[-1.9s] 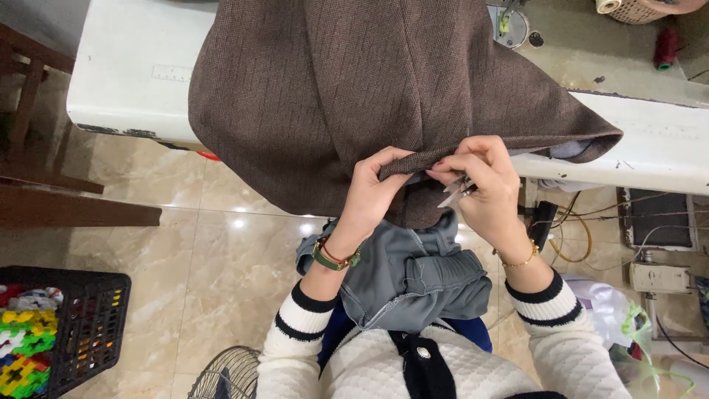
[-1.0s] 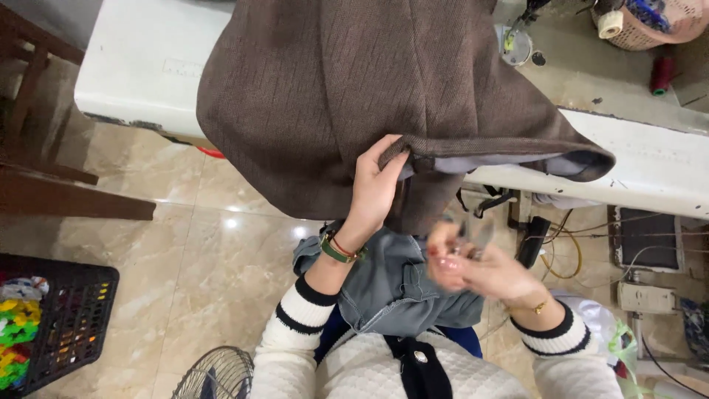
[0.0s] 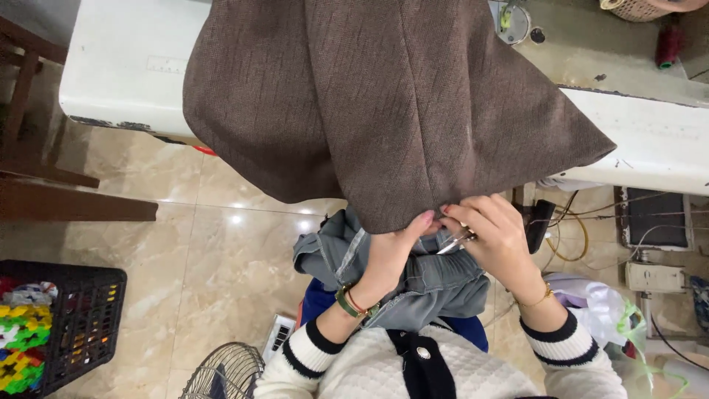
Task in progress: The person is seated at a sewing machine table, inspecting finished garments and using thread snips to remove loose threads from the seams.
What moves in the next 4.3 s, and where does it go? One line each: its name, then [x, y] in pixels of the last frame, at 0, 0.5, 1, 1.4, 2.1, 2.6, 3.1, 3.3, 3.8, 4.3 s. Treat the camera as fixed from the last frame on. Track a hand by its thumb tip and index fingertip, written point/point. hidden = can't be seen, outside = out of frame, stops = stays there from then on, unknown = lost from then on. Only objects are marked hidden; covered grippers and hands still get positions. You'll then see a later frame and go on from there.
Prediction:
metal thread snips: [461, 238] [464, 218] [463, 218] [471, 232] [510, 227] [448, 247] [475, 239] [459, 242] [531, 207] [535, 211]
left hand: [428, 218]/[431, 211] [434, 223]/[430, 213] [433, 224]/[428, 211] [432, 226]/[425, 208] [435, 228]/[422, 204] [436, 223]/[422, 196] [434, 226]/[423, 198] [434, 225]/[422, 198] [433, 223]/[423, 197] [438, 217]/[437, 202]
right hand: [443, 216]/[444, 211] [458, 222]/[465, 201] [454, 221]/[461, 202] [443, 223]/[450, 203] [488, 203]/[486, 202] [445, 212]/[446, 215] [460, 209]/[460, 208] [447, 213]/[448, 212] [502, 184]/[506, 187] [494, 210]/[487, 203]

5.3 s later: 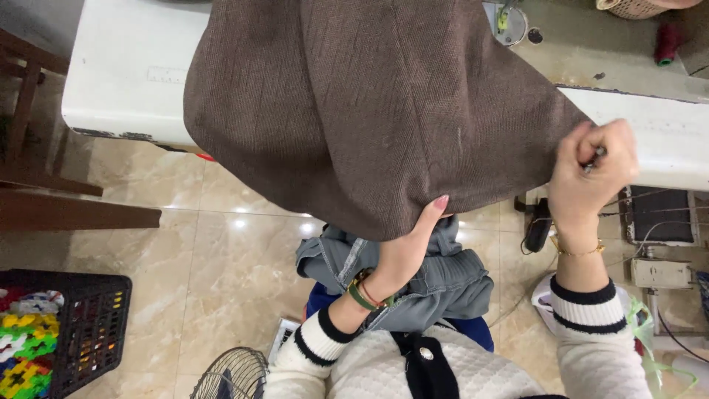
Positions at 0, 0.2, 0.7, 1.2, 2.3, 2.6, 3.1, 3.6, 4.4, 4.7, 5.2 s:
brown woven garment: [371, 109] [367, 107] [365, 100] [364, 99] [370, 98] [372, 98] [369, 96] stops
metal thread snips: [594, 158] [527, 187] [505, 163] [472, 192] [469, 173] [499, 174] [479, 187] [475, 207] [479, 179] [489, 195] [466, 194]
left hand: [448, 203]/[447, 194] [437, 198]/[424, 173] [446, 190]/[453, 171] [440, 163]/[442, 156] [432, 175]/[445, 154] [435, 182]/[445, 162] [433, 185]/[446, 167] [435, 173]/[451, 159] [430, 166]/[443, 148] stops
right hand: [575, 131]/[571, 153] [486, 196]/[510, 152] [468, 150]/[458, 156] [456, 161]/[462, 153] [458, 182]/[469, 146] [477, 172]/[505, 133] [452, 172]/[456, 169] [448, 173]/[450, 177] [453, 164]/[462, 149] [458, 166]/[460, 166] [467, 171]/[461, 163]

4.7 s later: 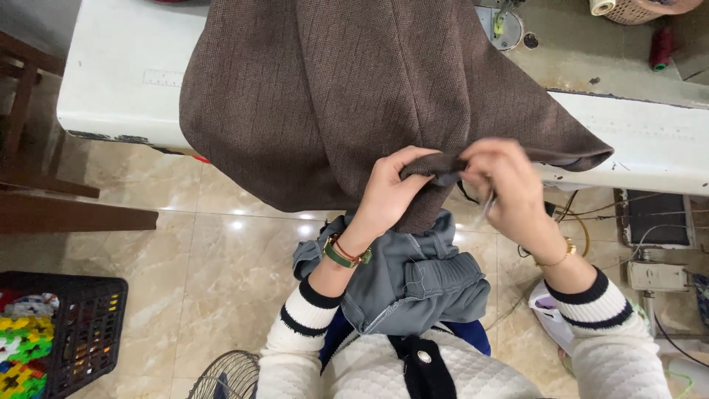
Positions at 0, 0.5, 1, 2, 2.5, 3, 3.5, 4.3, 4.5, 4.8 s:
metal thread snips: [487, 199] [465, 198] [519, 159] [488, 156] [488, 158] [504, 233] [544, 199] [478, 220] [479, 219] [505, 215]
left hand: [432, 171]/[446, 155] [433, 171]/[446, 151] [471, 184]/[462, 112] [457, 139]/[461, 139] [455, 148]/[455, 147] [451, 221]/[480, 230] [410, 203]/[429, 230] [437, 218]/[451, 223] stops
right hand: [457, 170]/[459, 170] [466, 175]/[459, 167] [485, 136]/[489, 141] [472, 166]/[503, 164] [468, 185]/[489, 146] [488, 216]/[492, 217] [559, 185]/[546, 181] [466, 230]/[471, 198] [463, 228]/[470, 196] [472, 220]/[487, 191]

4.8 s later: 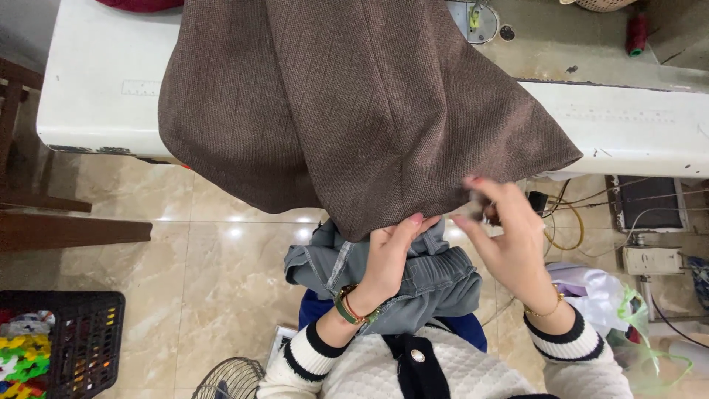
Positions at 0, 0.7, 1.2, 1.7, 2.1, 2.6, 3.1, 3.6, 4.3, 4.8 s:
brown woven garment: [343, 109] [342, 110] [344, 108] [344, 108] [345, 107] [343, 104] [354, 93] [350, 99] stops
metal thread snips: [483, 206] [582, 203] [476, 198] [484, 197] [479, 206] [494, 175] [467, 197] [465, 214] [471, 181] [478, 178]
left hand: [418, 218]/[430, 220] [419, 211]/[411, 234] [417, 213]/[426, 214] [426, 222]/[431, 217] [434, 221]/[426, 228] [441, 202]/[455, 189] [436, 168]/[435, 154] [440, 177]/[449, 159] [434, 175]/[442, 157] [436, 178]/[441, 157]
right hand: [451, 213]/[464, 184] [554, 181]/[546, 181] [463, 210]/[480, 191] [472, 206]/[485, 186] [435, 217]/[446, 175] [471, 159]/[464, 169] [448, 171]/[454, 161] [458, 173]/[457, 174] [456, 188]/[474, 162] [463, 181]/[485, 155]

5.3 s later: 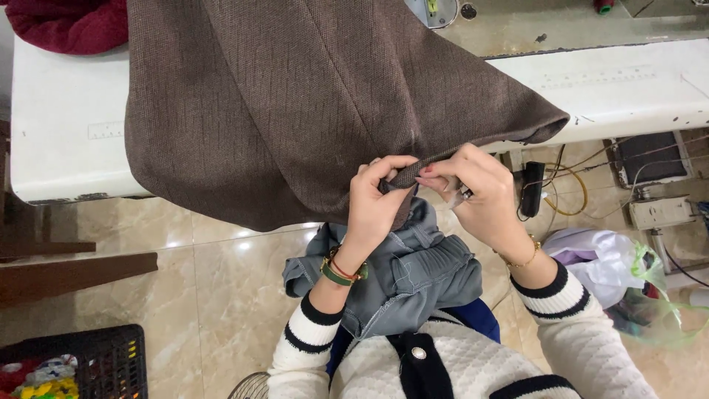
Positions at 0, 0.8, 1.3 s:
brown woven garment: [310, 111] [300, 115] [291, 120]
metal thread snips: [459, 193] [454, 135] [449, 148]
left hand: [414, 182]/[415, 162] [391, 144]/[397, 124] [385, 131]/[393, 116]
right hand: [421, 177]/[423, 168] [425, 120]/[427, 130] [426, 145]/[429, 135]

